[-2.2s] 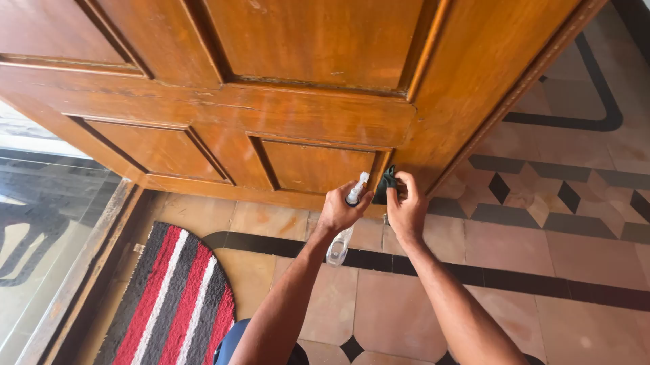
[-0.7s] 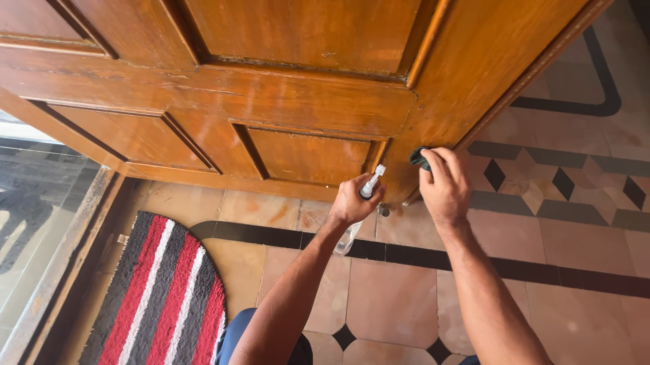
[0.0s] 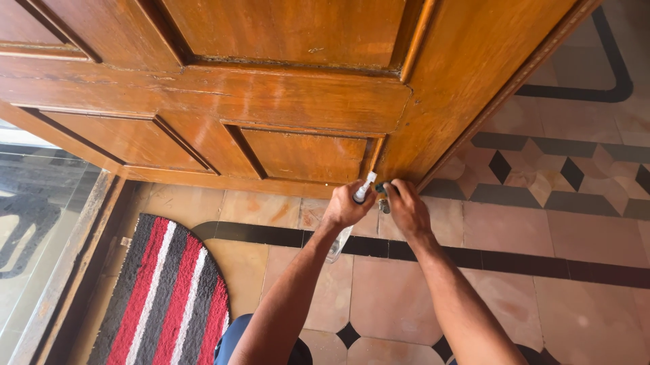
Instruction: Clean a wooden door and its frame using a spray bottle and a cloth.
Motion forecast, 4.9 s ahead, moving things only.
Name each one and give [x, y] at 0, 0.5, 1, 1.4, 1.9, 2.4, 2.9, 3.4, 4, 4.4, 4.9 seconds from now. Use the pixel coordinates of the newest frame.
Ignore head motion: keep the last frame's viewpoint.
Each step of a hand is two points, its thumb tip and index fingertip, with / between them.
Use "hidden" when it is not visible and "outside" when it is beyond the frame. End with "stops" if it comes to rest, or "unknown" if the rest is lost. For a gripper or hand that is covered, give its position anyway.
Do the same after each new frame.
dark green cloth: [383, 189] [394, 155] [378, 190] [385, 183] [418, 161] [393, 193] [390, 184] [399, 151] [379, 193] [397, 191] [390, 174]
right hand: [390, 196]/[386, 186] [400, 161]/[401, 149] [382, 199]/[376, 186] [394, 184]/[391, 177] [425, 168]/[425, 158] [401, 200]/[398, 189] [398, 192]/[395, 180] [406, 159]/[408, 147] [387, 201]/[383, 190] [406, 198]/[405, 186] [401, 179]/[398, 168]

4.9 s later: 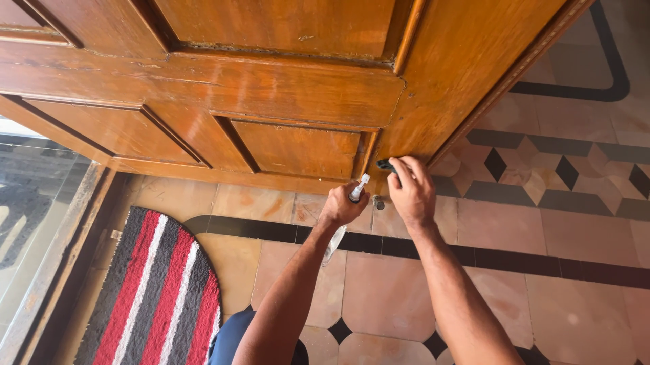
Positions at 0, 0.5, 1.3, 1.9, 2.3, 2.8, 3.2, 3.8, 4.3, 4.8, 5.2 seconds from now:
clear spray bottle with white nozzle: [339, 233] [340, 233] [341, 243] [348, 240] [354, 245] [347, 261] [352, 262] [348, 258] [351, 261] [350, 262] [350, 254]
dark green cloth: [387, 165] [392, 161] [398, 218] [393, 219] [394, 237] [403, 222] [390, 224] [387, 205] [398, 225] [385, 234] [388, 213]
brass flip-down door stopper: [379, 203] [379, 203] [382, 204] [384, 206] [383, 224] stops
left hand: [368, 194]/[362, 192] [368, 191]/[362, 191] [368, 206]/[362, 202] [377, 202]/[370, 184] [381, 203]/[375, 185] [379, 238]/[371, 241] [384, 239]/[374, 241] [376, 230]/[367, 234] [376, 232]/[369, 236] [375, 230]/[367, 234] [376, 226]/[369, 230]
right hand: [397, 171]/[395, 159] [392, 166]/[396, 155] [403, 220]/[386, 199] [398, 221]/[384, 201] [400, 240]/[381, 224] [406, 223]/[404, 214] [393, 223]/[389, 217] [389, 208]/[389, 207] [406, 227]/[390, 225] [387, 227]/[386, 229] [398, 215]/[386, 206]

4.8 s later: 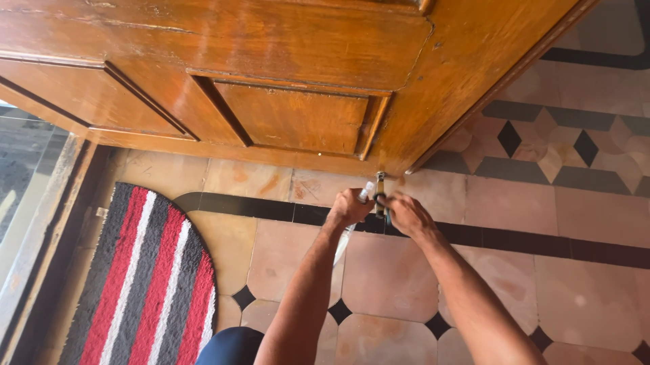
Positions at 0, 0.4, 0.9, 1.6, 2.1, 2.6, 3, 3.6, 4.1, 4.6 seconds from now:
dark green cloth: [384, 205] [388, 183] [390, 200] [387, 213] [388, 201] [389, 198] [390, 190] [396, 215] [386, 187] [397, 192]
left hand: [374, 201]/[366, 205] [375, 197]/[368, 202] [384, 194]/[378, 196] [376, 193]/[371, 197] [377, 194]/[368, 198] [376, 194]/[369, 197] [376, 194]/[369, 198] [371, 194]/[365, 199] [378, 196]/[372, 200] [377, 196]/[371, 198]
right hand: [387, 198]/[385, 200] [398, 185]/[386, 176] [390, 192]/[382, 187] [395, 205]/[374, 202] [389, 193]/[381, 183] [394, 194]/[379, 185] [395, 191]/[381, 183] [403, 206]/[376, 204] [389, 197]/[380, 196] [401, 188]/[390, 176]

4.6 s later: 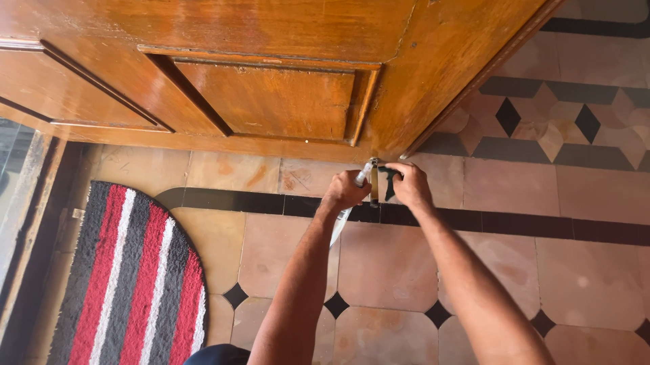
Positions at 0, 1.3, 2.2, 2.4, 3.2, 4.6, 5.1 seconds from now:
dark green cloth: [390, 180] [376, 184] [374, 173] [384, 175] [389, 183] [376, 208] [377, 196]
right hand: [394, 175]/[382, 164] [392, 190]/[372, 188] [380, 171]/[370, 165] [393, 181]/[382, 168] [397, 190]/[384, 184] [378, 200]/[366, 193] [379, 190]/[368, 182]

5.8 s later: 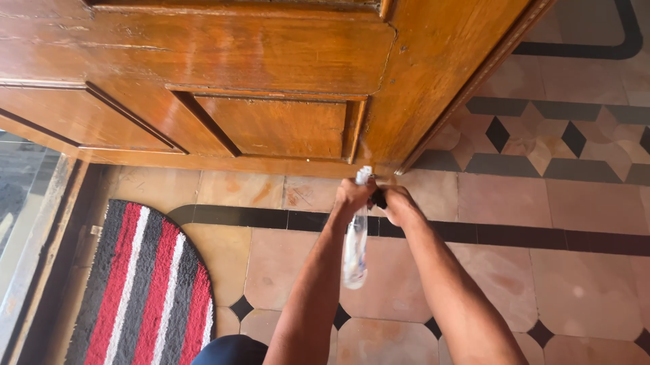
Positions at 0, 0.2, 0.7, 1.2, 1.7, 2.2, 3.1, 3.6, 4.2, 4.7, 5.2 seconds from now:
clear spray bottle with white nozzle: [356, 231] [356, 223] [333, 230] [338, 236] [336, 236] [332, 237] [333, 236] [333, 234] [335, 235] [328, 237] [318, 236]
dark green cloth: [379, 198] [378, 185] [373, 199] [373, 197] [371, 188] [369, 188] [389, 187] [392, 184] [377, 202] [360, 191] [348, 165]
left hand: [374, 182]/[372, 194] [365, 180]/[366, 172] [360, 208]/[352, 210] [368, 210]/[360, 214] [362, 206]/[356, 210] [358, 206]/[353, 211] [355, 203]/[352, 206] [355, 200]/[352, 203] [359, 204]/[355, 207] [355, 207]/[349, 207] [339, 191]/[331, 196]
right hand: [372, 191]/[367, 194] [378, 180]/[373, 178] [378, 195]/[373, 190] [375, 190]/[376, 182] [384, 184]/[390, 181] [373, 187]/[376, 181] [384, 183]/[380, 179] [396, 182]/[401, 178] [384, 196]/[385, 191] [357, 194]/[358, 184] [347, 167]/[355, 153]

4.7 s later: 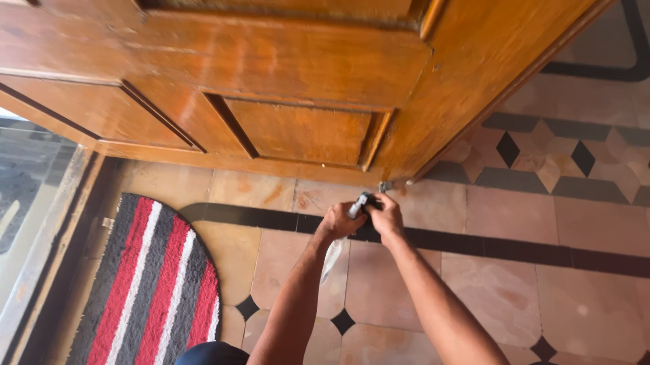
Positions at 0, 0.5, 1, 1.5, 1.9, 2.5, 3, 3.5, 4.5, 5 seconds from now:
clear spray bottle with white nozzle: [336, 245] [327, 243] [324, 222] [296, 231] [257, 226] [234, 218] [285, 197] [188, 181] [180, 203] [220, 186]
dark green cloth: [370, 202] [360, 175] [394, 138] [318, 148] [317, 132] [263, 125] [403, 55] outside [223, 83] outside
left hand: [365, 216]/[359, 217] [350, 199]/[342, 204] [347, 166]/[337, 171] [313, 170]/[305, 174] [268, 166]/[264, 171] [244, 154]/[238, 159] [315, 108]/[306, 113] [165, 74]/[172, 95] [165, 106]/[168, 119] [210, 75]/[213, 92]
right hand: [367, 205]/[368, 195] [359, 177]/[367, 163] [387, 142]/[396, 125] [324, 158]/[318, 144] [325, 140]/[316, 132] [278, 143]/[262, 130] [403, 86]/[394, 56] unknown

